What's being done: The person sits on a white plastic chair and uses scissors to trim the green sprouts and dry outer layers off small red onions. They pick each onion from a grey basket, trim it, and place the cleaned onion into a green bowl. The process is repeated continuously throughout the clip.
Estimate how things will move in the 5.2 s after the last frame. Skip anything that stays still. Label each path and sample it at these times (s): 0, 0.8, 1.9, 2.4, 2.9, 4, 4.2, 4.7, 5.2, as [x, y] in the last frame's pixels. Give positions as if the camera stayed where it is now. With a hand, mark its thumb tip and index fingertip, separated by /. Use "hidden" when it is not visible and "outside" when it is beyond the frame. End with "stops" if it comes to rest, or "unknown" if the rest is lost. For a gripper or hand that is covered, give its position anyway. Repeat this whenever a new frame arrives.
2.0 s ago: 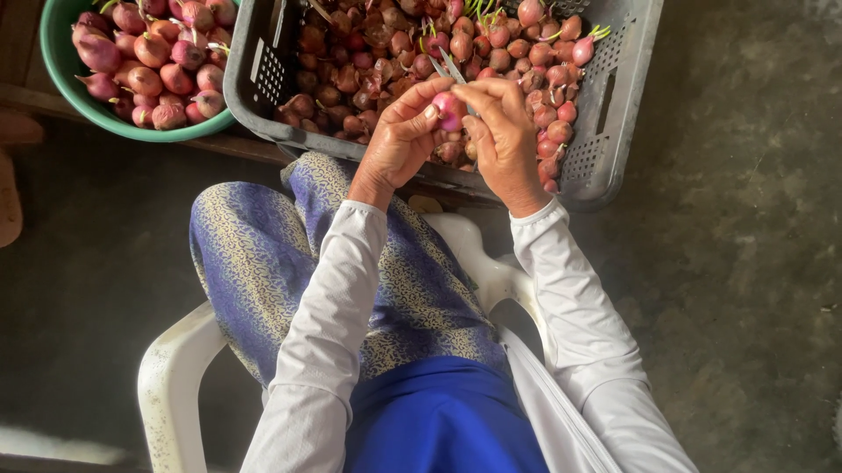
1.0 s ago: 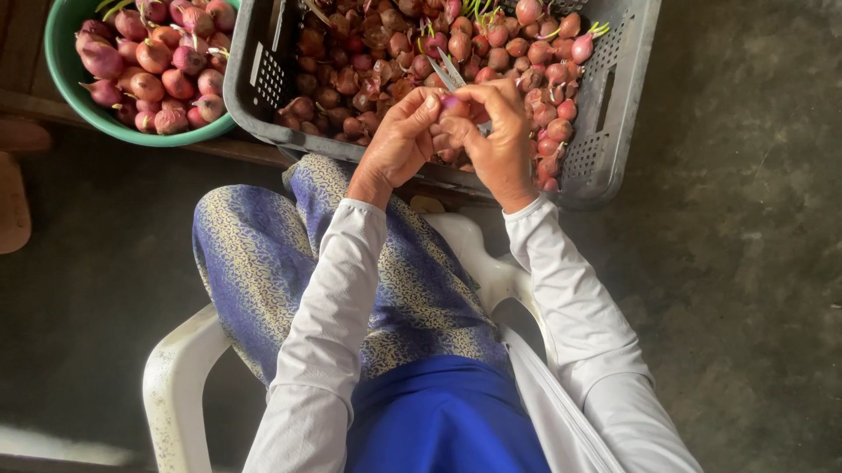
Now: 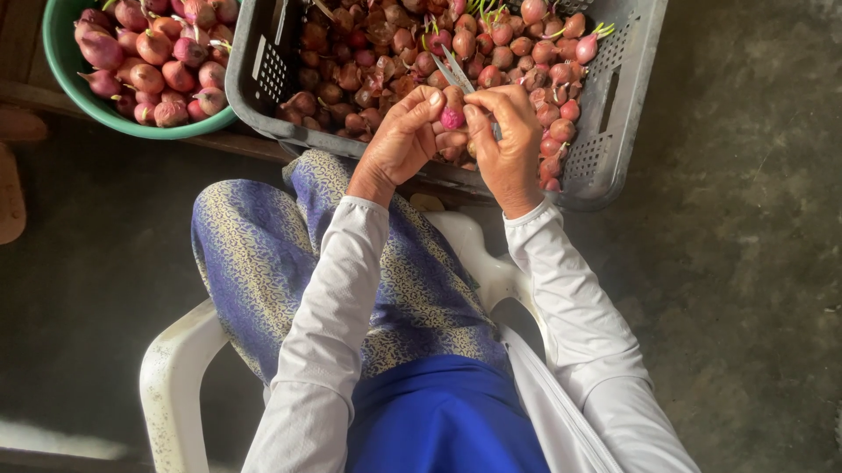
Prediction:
peeled pink-purple onion: [453, 114] [450, 117] [447, 115] [451, 116] [451, 111] [439, 92] [444, 95] [449, 106] [451, 107]
left hand: [439, 98]/[440, 105] [442, 100]/[452, 95] [438, 96]/[454, 93] [437, 98]/[459, 100] [436, 101]/[451, 88] [421, 94]/[436, 72] [427, 98]/[439, 73] [439, 127]/[448, 79] [442, 127]/[437, 72]
right hand: [474, 103]/[468, 101] [471, 106]/[468, 107] [458, 107]/[466, 99] [461, 103]/[468, 103] [477, 99]/[478, 107] [524, 89]/[536, 88] [492, 99]/[489, 85] [473, 106]/[469, 90] [467, 107]/[465, 91]

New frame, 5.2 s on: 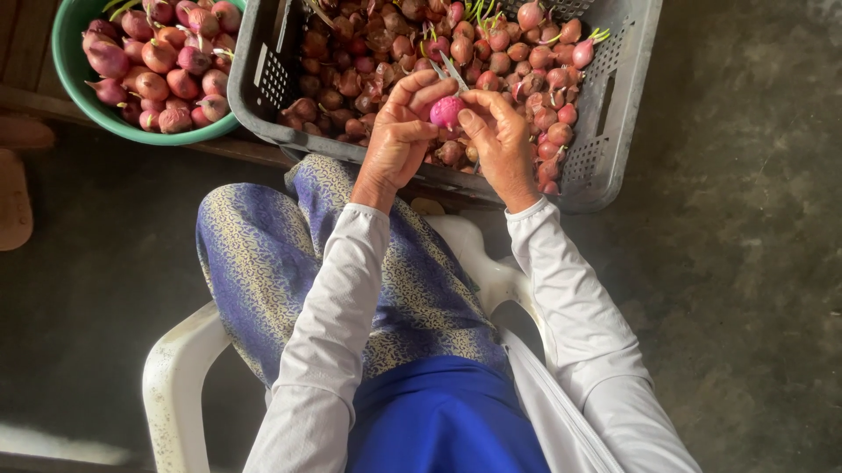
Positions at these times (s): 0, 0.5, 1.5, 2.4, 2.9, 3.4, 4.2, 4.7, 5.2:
peeled pink-purple onion: [447, 112] [446, 113] [455, 124] [403, 98] [349, 104] [387, 87] [400, 63] [397, 67] [398, 77]
grey-handled metal scissors: [459, 81] [459, 81] [459, 81] [459, 81] [459, 81] [459, 81] [454, 103] [374, 104] [380, 104]
left hand: [440, 132]/[434, 78] [448, 135]/[438, 78] [456, 143]/[443, 68] [408, 114]/[399, 70] [319, 109]/[366, 108] [366, 91]/[370, 57] [377, 58]/[394, 55] [373, 61]/[399, 73] [376, 59]/[402, 79]
right hand: [463, 111]/[461, 96] [468, 112]/[465, 102] [469, 111]/[467, 107] [461, 128]/[467, 135] [447, 144]/[456, 143] [534, 120]/[540, 120] [501, 153]/[527, 129] [446, 174]/[492, 120] [447, 168]/[486, 117]

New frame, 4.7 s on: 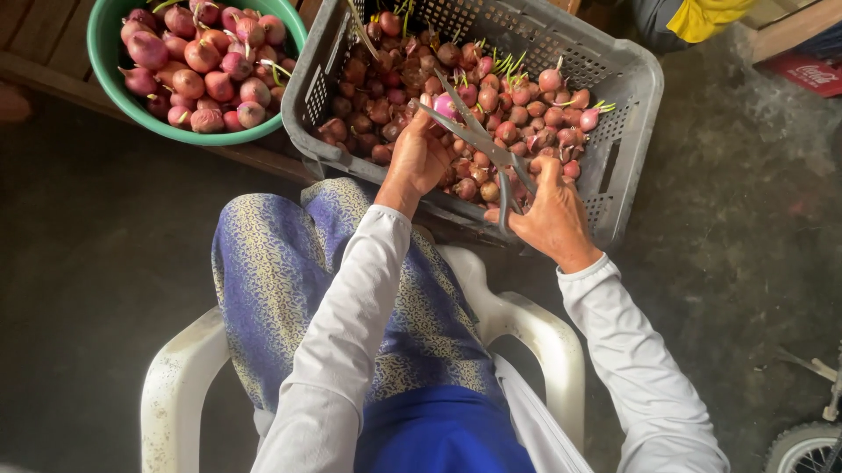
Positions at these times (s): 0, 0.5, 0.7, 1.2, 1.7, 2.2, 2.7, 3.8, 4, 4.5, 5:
peeled pink-purple onion: [447, 108] [449, 117] [453, 124] [443, 118] [446, 124] [451, 121] [450, 127] outside outside [245, 5] [245, 5]
grey-handled metal scissors: [493, 150] [490, 149] [498, 150] [490, 151] [494, 149] [497, 149] [501, 148] [522, 120] [521, 115] [530, 139] [541, 163]
left hand: [427, 99]/[447, 112] [433, 98]/[451, 119] [437, 101]/[458, 117] [426, 97]/[449, 115] [430, 93]/[450, 125] [436, 92]/[448, 124] [434, 97]/[447, 121] outside outside [301, 42]/[293, 12] [392, 155]/[374, 156]
right hand: [488, 211]/[533, 168] [484, 205]/[528, 165] [498, 201]/[537, 161] [477, 220]/[511, 149] [488, 207]/[517, 149] [482, 215]/[516, 151] [501, 190]/[525, 153] [506, 201]/[537, 168] [503, 199]/[535, 165] [501, 199]/[531, 165] [504, 193]/[547, 163]

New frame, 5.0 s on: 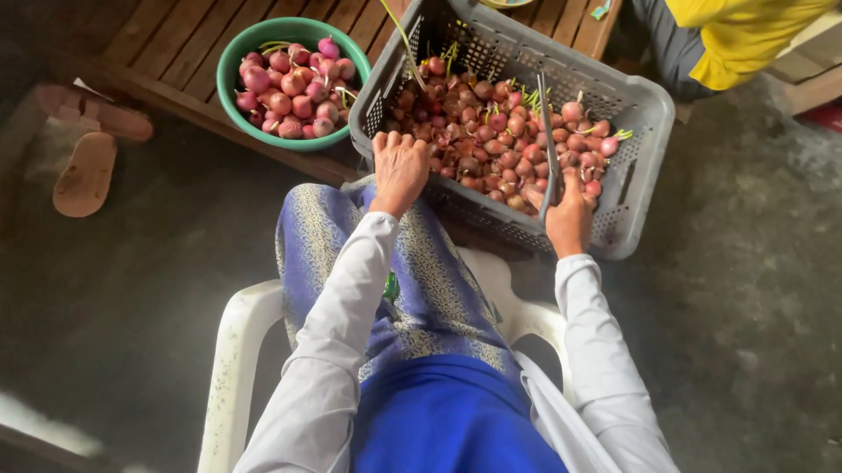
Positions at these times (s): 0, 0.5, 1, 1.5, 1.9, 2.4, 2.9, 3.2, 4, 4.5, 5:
small green wrapper: [392, 286] [392, 286] [392, 286] [406, 239] [442, 147] [436, 150] hidden hidden [431, 152] stops
left hand: [433, 157]/[418, 158] [434, 154]/[436, 151] [393, 233]/[390, 230] [404, 234]/[407, 221] [436, 144]/[438, 133] [433, 151]/[429, 145] [430, 146]/[430, 146] [448, 137]/[449, 121] [190, 201]/[167, 183] [182, 154]/[145, 138] [388, 63]/[382, 40]
right hand: [525, 191]/[564, 167] [523, 192]/[555, 174] [520, 194]/[547, 178] [525, 195]/[549, 181] [527, 189]/[552, 174] [529, 190]/[553, 174] [527, 192]/[550, 178] [527, 190]/[551, 176] [535, 190]/[563, 179] [533, 196]/[562, 174] [525, 195]/[551, 171]

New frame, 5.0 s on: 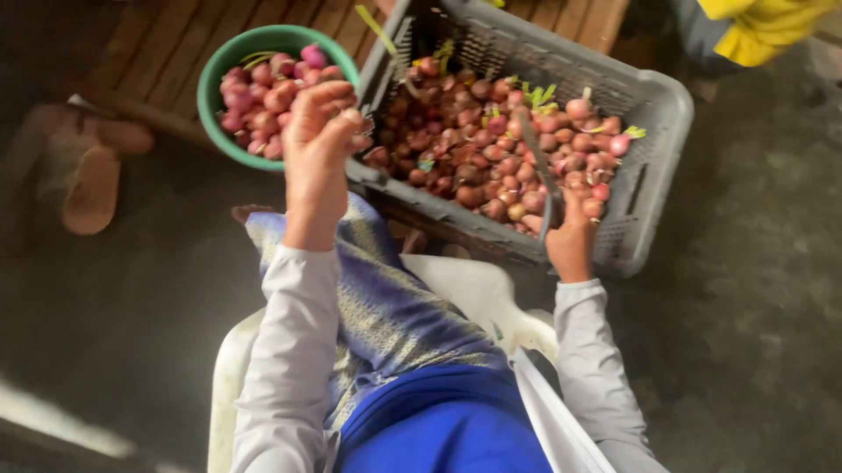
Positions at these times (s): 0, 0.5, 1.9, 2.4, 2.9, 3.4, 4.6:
grey-handled metal scissors: [542, 168] [553, 166] [559, 135] [497, 146] [500, 144] [507, 139] [507, 146]
red onion with a long sprout: [420, 97] [420, 97] [446, 111] [434, 97] [465, 112] [470, 117] [473, 128]
left hand: [357, 115]/[349, 89] [433, 138]/[421, 106] [443, 95]/[448, 100] [430, 95]/[434, 76] [470, 115]/[476, 95] [464, 111]/[475, 109] [465, 122]/[473, 123]
right hand: [524, 219]/[552, 193] [522, 213]/[559, 182] [518, 181]/[538, 164] [468, 200]/[502, 163] [499, 178]/[513, 150] [517, 173]/[520, 150] [516, 175]/[528, 138]

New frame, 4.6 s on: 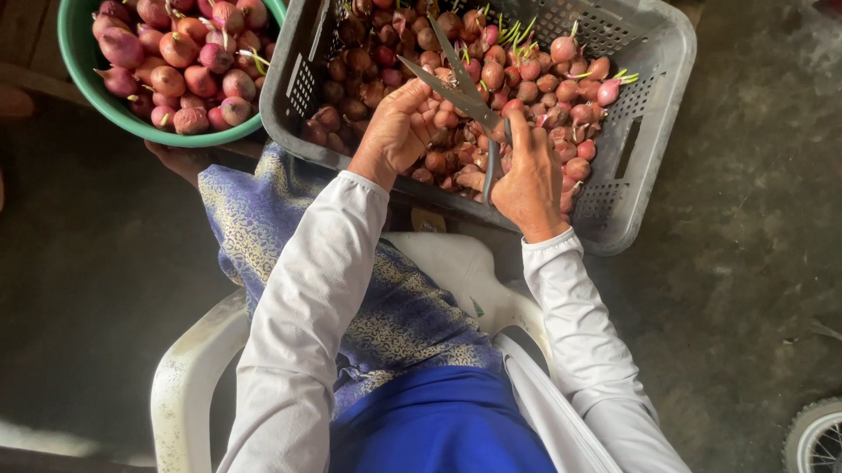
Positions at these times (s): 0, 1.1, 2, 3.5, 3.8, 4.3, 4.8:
grey-handled metal scissors: [485, 116] [496, 114] [508, 111] [479, 119] [483, 118] [481, 123] [500, 113]
red onion with a long sprout: [441, 89] [443, 76] [444, 76] [423, 85] [430, 84] [435, 79] [436, 77]
left hand: [430, 82]/[441, 83] [437, 84]/[435, 55] [439, 87]/[436, 55] [421, 70]/[425, 85] [423, 68]/[424, 81] [430, 77]/[427, 76] [429, 82]/[431, 60]
right hand: [497, 152]/[512, 106] [469, 169]/[506, 125] [501, 155]/[513, 130] [485, 163]/[498, 118] [466, 170]/[501, 124] [455, 173]/[496, 123] [466, 173]/[506, 130]

